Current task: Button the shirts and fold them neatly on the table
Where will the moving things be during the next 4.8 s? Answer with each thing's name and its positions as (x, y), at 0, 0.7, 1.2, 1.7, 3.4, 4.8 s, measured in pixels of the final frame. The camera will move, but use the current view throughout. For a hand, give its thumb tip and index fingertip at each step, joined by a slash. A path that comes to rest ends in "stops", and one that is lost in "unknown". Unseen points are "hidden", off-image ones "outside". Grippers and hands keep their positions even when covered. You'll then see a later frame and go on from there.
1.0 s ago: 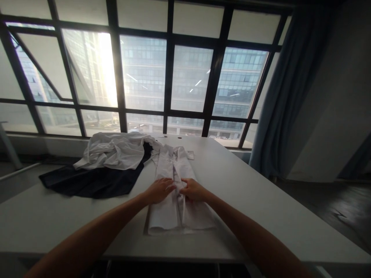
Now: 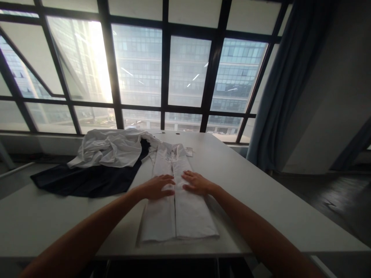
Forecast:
white button-up shirt: (175, 189) (176, 199) (176, 194) (177, 187) (177, 196) (173, 171)
left hand: (173, 199)/(178, 186) (171, 192)/(174, 181) (163, 155)/(167, 153) (168, 150)/(168, 150) (152, 192)/(159, 189) (163, 159)/(157, 164)
right hand: (182, 186)/(181, 175) (185, 185)/(183, 175) (183, 156)/(179, 154) (182, 153)/(182, 153) (203, 190)/(191, 176) (185, 162)/(191, 168)

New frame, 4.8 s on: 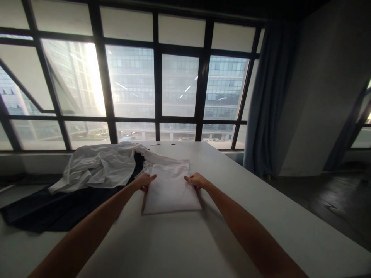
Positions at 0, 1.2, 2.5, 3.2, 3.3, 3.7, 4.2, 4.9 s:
white button-up shirt: (170, 188) (175, 200) (175, 206) (178, 205) (174, 204) (173, 196) (183, 188) (214, 176)
left hand: (158, 175)/(153, 181) (172, 210)/(175, 198) (177, 227)/(183, 207) (163, 197)/(165, 190) (160, 195)/(161, 189) (154, 190)/(153, 192) (164, 198)/(165, 197) (165, 202)/(165, 198)
right hand: (183, 177)/(189, 183) (183, 187)/(182, 183) (182, 187)/(187, 183) (194, 179)/(194, 175) (184, 183)/(184, 179) (178, 207)/(174, 203) (181, 208)/(173, 202) (204, 188)/(200, 183)

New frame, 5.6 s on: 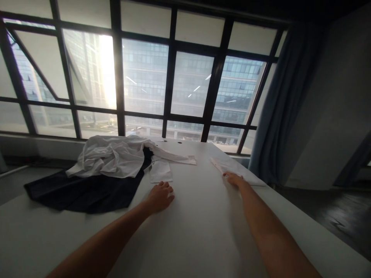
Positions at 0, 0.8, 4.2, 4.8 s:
white button-up shirt: (238, 171) (232, 166) stops
white long-sleeved shirt: (110, 156) (112, 155) (184, 198) (178, 189)
left hand: (174, 196)/(173, 193) (140, 159)/(138, 160) (132, 158)/(128, 159) (148, 148)/(147, 148)
right hand: (230, 179)/(224, 176) (216, 187)/(213, 182) (205, 170)/(205, 169) (203, 161)/(205, 159)

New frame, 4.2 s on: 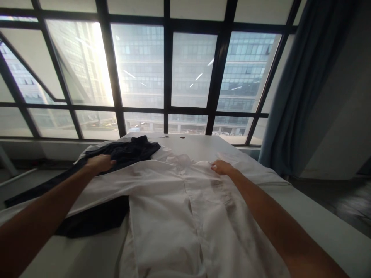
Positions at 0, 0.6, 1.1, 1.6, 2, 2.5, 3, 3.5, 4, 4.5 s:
white long-sleeved shirt: (188, 205) (181, 197) (182, 203) (181, 198) (182, 200) stops
left hand: (126, 161)/(121, 162) (144, 148)/(143, 148) (165, 173)/(165, 172) (175, 156)/(176, 152) (174, 154)/(173, 159) (171, 161)/(171, 156) (172, 157)/(171, 159) (169, 156)/(168, 153) (166, 152)/(163, 152) (172, 156)/(169, 152)
right hand: (212, 169)/(212, 168) (208, 159)/(211, 156) (196, 165)/(198, 165) (186, 157)/(183, 152) (190, 157)/(192, 163) (193, 162)/(193, 161) (195, 158)/(196, 162) (197, 158)/(198, 159) (198, 161)/(197, 154) (199, 159)/(198, 153)

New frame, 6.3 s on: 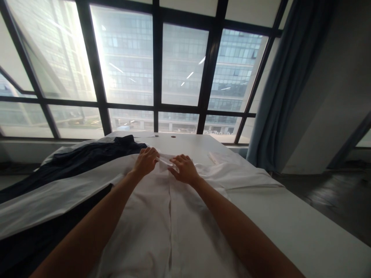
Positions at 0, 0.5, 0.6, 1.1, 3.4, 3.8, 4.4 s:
white long-sleeved shirt: (170, 212) (171, 212) (171, 212) (171, 212) (171, 204) (172, 202) (173, 214)
left hand: (156, 159)/(159, 159) (157, 157)/(158, 160) (156, 156)/(157, 158) (164, 163)/(166, 163) unknown
right hand: (171, 168)/(170, 162) (173, 169)/(172, 167) (179, 167)/(176, 165) (184, 163)/(182, 162) (183, 159)/(184, 156) (184, 157)/(183, 154) (169, 171)/(173, 171)

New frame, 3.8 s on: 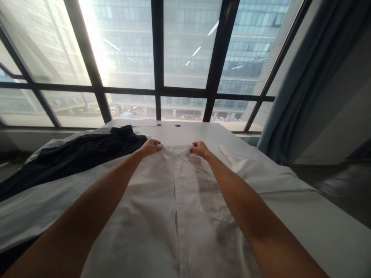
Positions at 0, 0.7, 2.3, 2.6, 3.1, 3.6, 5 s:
white long-sleeved shirt: (176, 202) (178, 223) (181, 250) (181, 256) (181, 254) (181, 253) (181, 247)
right hand: (191, 151)/(189, 147) (173, 172)/(178, 170) (182, 202)/(183, 209) (182, 199)/(181, 204) (179, 204)/(182, 204) (180, 201)/(180, 202) (181, 201)/(179, 200)

